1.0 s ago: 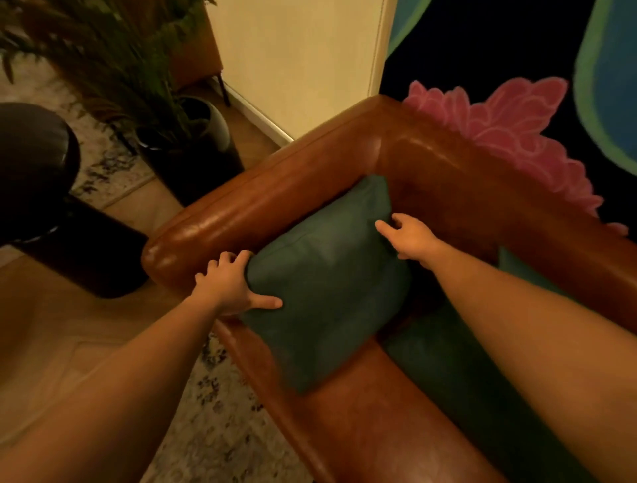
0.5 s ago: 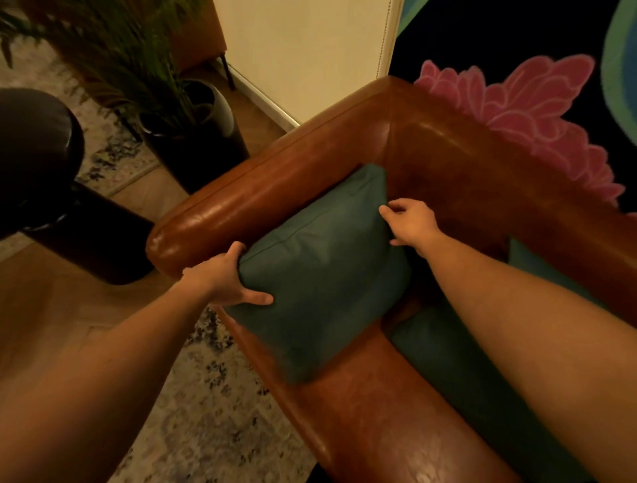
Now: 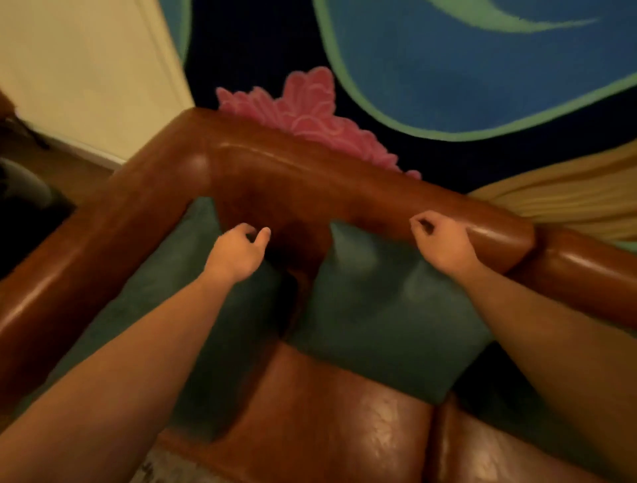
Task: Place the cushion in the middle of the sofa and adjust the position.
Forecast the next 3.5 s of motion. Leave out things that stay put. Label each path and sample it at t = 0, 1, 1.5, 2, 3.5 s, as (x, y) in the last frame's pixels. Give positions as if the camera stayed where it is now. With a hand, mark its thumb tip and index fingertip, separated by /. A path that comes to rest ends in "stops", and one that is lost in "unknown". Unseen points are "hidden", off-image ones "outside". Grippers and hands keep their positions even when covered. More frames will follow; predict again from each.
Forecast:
dark green cushion: (518, 408) (518, 408) (547, 373) (552, 375) outside
left hand: (268, 228)/(257, 237) (414, 221)/(400, 211) (560, 312)/(544, 320) (568, 312)/(577, 327) outside
right hand: (414, 225)/(409, 226) outside outside outside outside

